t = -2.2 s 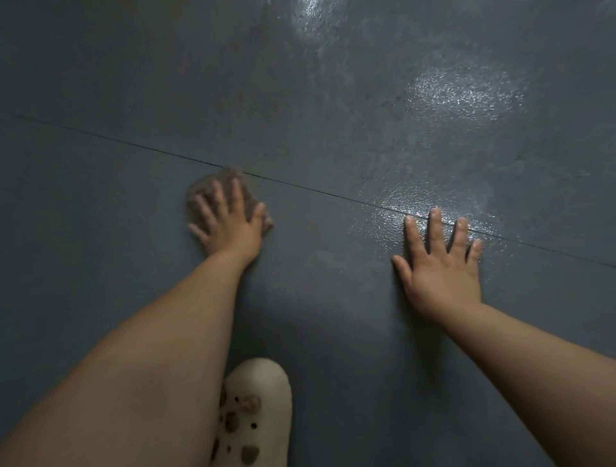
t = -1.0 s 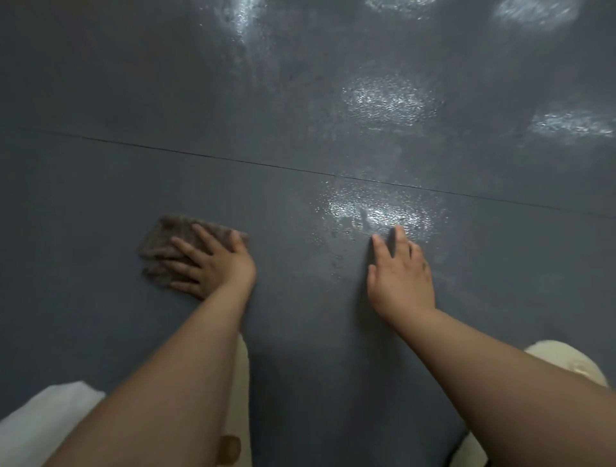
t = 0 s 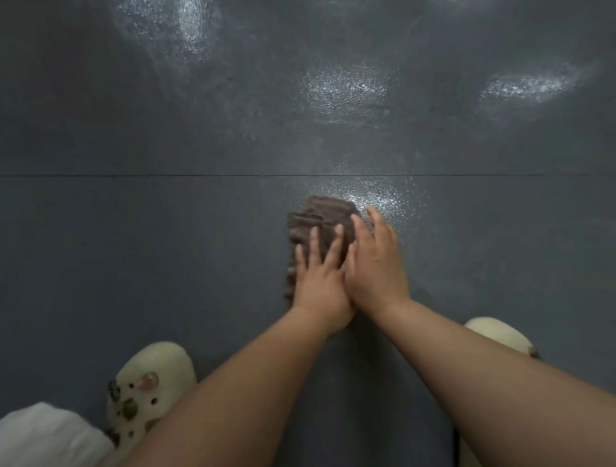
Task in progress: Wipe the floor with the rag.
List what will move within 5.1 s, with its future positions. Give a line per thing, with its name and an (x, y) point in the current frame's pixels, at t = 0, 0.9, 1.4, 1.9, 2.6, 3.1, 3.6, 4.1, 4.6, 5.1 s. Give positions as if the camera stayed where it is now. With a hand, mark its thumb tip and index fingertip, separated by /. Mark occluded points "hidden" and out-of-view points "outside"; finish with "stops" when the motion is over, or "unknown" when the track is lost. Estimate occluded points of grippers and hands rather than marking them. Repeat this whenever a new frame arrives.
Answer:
brown rag: (321, 241) (264, 141) (327, 122) (315, 156) (416, 189) (288, 263) (460, 248) (446, 259) (502, 308) (585, 208)
left hand: (359, 275)/(355, 232) (243, 260)/(221, 188) (241, 258)/(220, 189) (243, 260)/(221, 190) (243, 261)/(221, 191) (247, 253)/(255, 221) (340, 288)/(352, 236) (398, 277)/(411, 232) (457, 305)/(460, 240) (453, 326)/(460, 243)
right hand: (353, 245)/(357, 215) (225, 158)/(224, 128) (297, 125)/(302, 97) (278, 169)/(282, 139) (381, 192)/(396, 165) (271, 309)/(265, 288) (416, 254)/(436, 227) (428, 285)/(428, 254) (450, 311)/(466, 292) (546, 207)/(566, 183)

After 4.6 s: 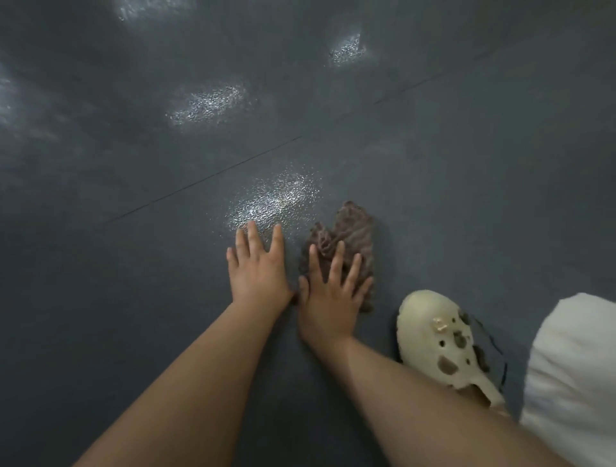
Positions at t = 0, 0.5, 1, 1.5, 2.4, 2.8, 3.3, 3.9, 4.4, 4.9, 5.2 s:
brown rag: (341, 255) (361, 143) (400, 220) (436, 204) (362, 230) (248, 332) (245, 384) (243, 348) (237, 352) (156, 296) (208, 375)
left hand: (300, 274)/(275, 218) (308, 293)/(281, 219) (310, 294)/(283, 219) (310, 295)/(284, 218) (257, 404)/(193, 338) (228, 403)/(180, 351) outside/(164, 434) (241, 417)/(240, 367) (233, 395)/(220, 374) (20, 316)/(35, 293) (157, 429)/(168, 407)
right hand: (301, 281)/(312, 256) (336, 155)/(341, 129) (356, 213)/(380, 195) (401, 205)/(423, 190) (332, 246)/(341, 217) (228, 392)/(217, 353) (291, 417)/(284, 397) (273, 388)/(265, 370) (246, 341)/(238, 352) (163, 282)/(146, 261) (259, 389)/(242, 395)

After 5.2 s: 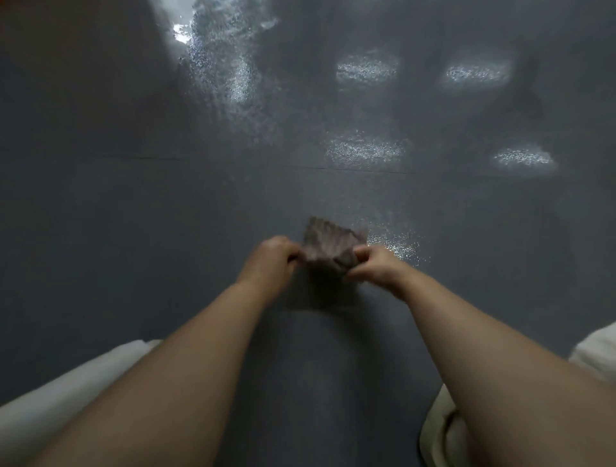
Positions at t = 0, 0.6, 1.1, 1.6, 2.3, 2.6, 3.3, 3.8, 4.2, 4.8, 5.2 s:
brown rag: (332, 252) (347, 286) (354, 294) (377, 241) (193, 210) (209, 211) (118, 267) (124, 244) (87, 314) (211, 273) (108, 322)
left hand: (294, 259)/(302, 256) (322, 268)/(329, 236) (378, 319)/(366, 305) (409, 254)/(412, 228) (214, 209)/(201, 191) (244, 205)/(228, 187) (152, 241)/(123, 238) (153, 229)/(130, 218) (113, 277)/(77, 294) (241, 280)/(232, 250) (141, 290)/(105, 301)
right hand: (349, 284)/(344, 273) (377, 276)/(380, 263) (393, 256)/(393, 244) (423, 261)/(434, 246) (263, 234)/(265, 211) (250, 240)/(254, 216) (227, 250)/(230, 226) (218, 262)/(223, 235) (224, 263)/(226, 238) (261, 282)/(270, 258) (274, 301)/(281, 273)

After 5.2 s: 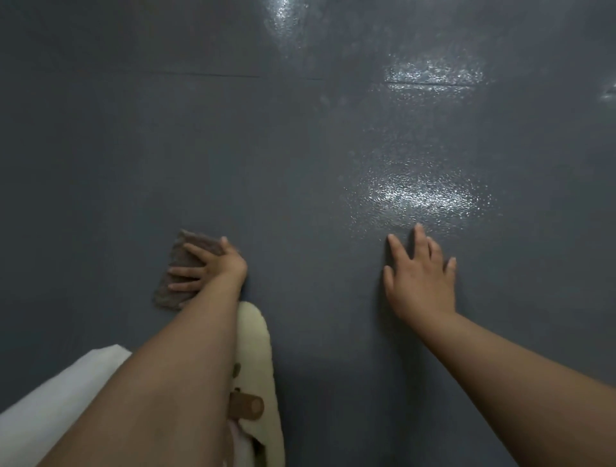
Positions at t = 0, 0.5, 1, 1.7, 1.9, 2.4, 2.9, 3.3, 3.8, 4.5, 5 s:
brown rag: (194, 270) (392, 289) (319, 166) (311, 127) (316, 105) (424, 155) (417, 248) (426, 296) (450, 275) (517, 357) (514, 351)
left hand: (225, 237)/(189, 246) (433, 334)/(422, 294) (367, 161)/(341, 139) (342, 122)/(320, 103) (352, 95)/(330, 79) (459, 187)/(468, 150) (462, 284)/(455, 248) (430, 316)/(436, 280) (418, 326)/(424, 265) (440, 372)/(447, 292) (441, 372)/(447, 292)
right hand: (386, 264)/(392, 229) (443, 255)/(446, 229) (466, 259)/(469, 239) (440, 191)/(457, 161) (440, 193)/(456, 162) (479, 188)/(476, 181) (482, 229)/(476, 213) (468, 300)/(456, 282) (449, 306)/(437, 277) (478, 397)/(487, 366) (464, 359)/(466, 322)

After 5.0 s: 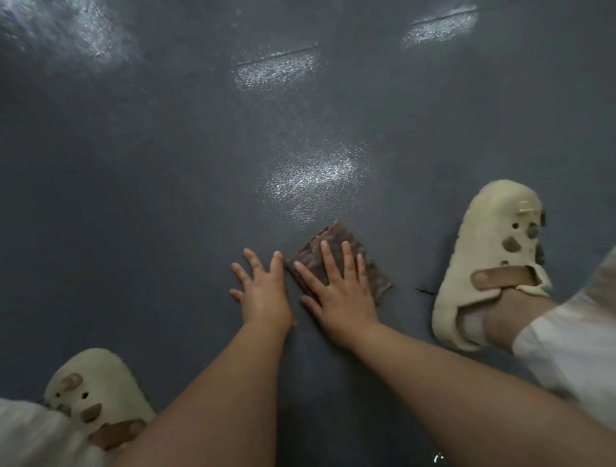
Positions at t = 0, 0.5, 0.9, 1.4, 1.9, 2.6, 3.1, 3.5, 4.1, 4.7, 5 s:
brown rag: (337, 270) (426, 218) (383, 286) (448, 189) (457, 252) (522, 327) (476, 271) (455, 250) (471, 162) (549, 176) (594, 240)
left hand: (293, 316)/(274, 249) (292, 318)/(273, 249) (291, 320)/(274, 250) (396, 309)/(383, 236) (390, 323)/(386, 245) (480, 414)/(471, 291) (449, 303)/(456, 232) (428, 254)/(423, 202) (438, 262)/(423, 184) stops
right hand: (303, 295)/(301, 265) (396, 212)/(409, 184) (349, 293)/(356, 265) (415, 185)/(424, 159) (422, 255)/(435, 223) (538, 374)/(523, 336) (495, 301)/(490, 280) (428, 249)/(451, 229) (433, 157)/(481, 130) (537, 160)/(567, 145) (591, 220)/outside

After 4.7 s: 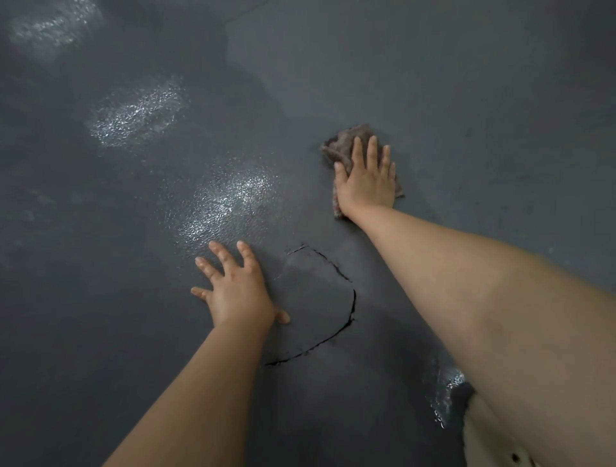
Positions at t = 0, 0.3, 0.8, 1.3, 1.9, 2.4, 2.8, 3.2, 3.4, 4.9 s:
brown rag: (361, 171) (425, 215) (375, 220) (443, 257) (312, 250) (259, 272) (200, 457) (263, 318) (260, 306) (95, 346)
left hand: (288, 315)/(237, 235) (287, 315)/(239, 237) (287, 317)/(239, 236) (287, 317)/(240, 235) (278, 319)/(240, 242) outside/(95, 413) outside outside outside outside
right hand: (341, 161)/(362, 135) (412, 199)/(444, 188) (346, 216)/(360, 185) (430, 239)/(460, 231) (281, 269)/(287, 233) (225, 289)/(220, 245) outside (246, 351)/(236, 295) (233, 328)/(233, 278) (57, 379)/(38, 336)

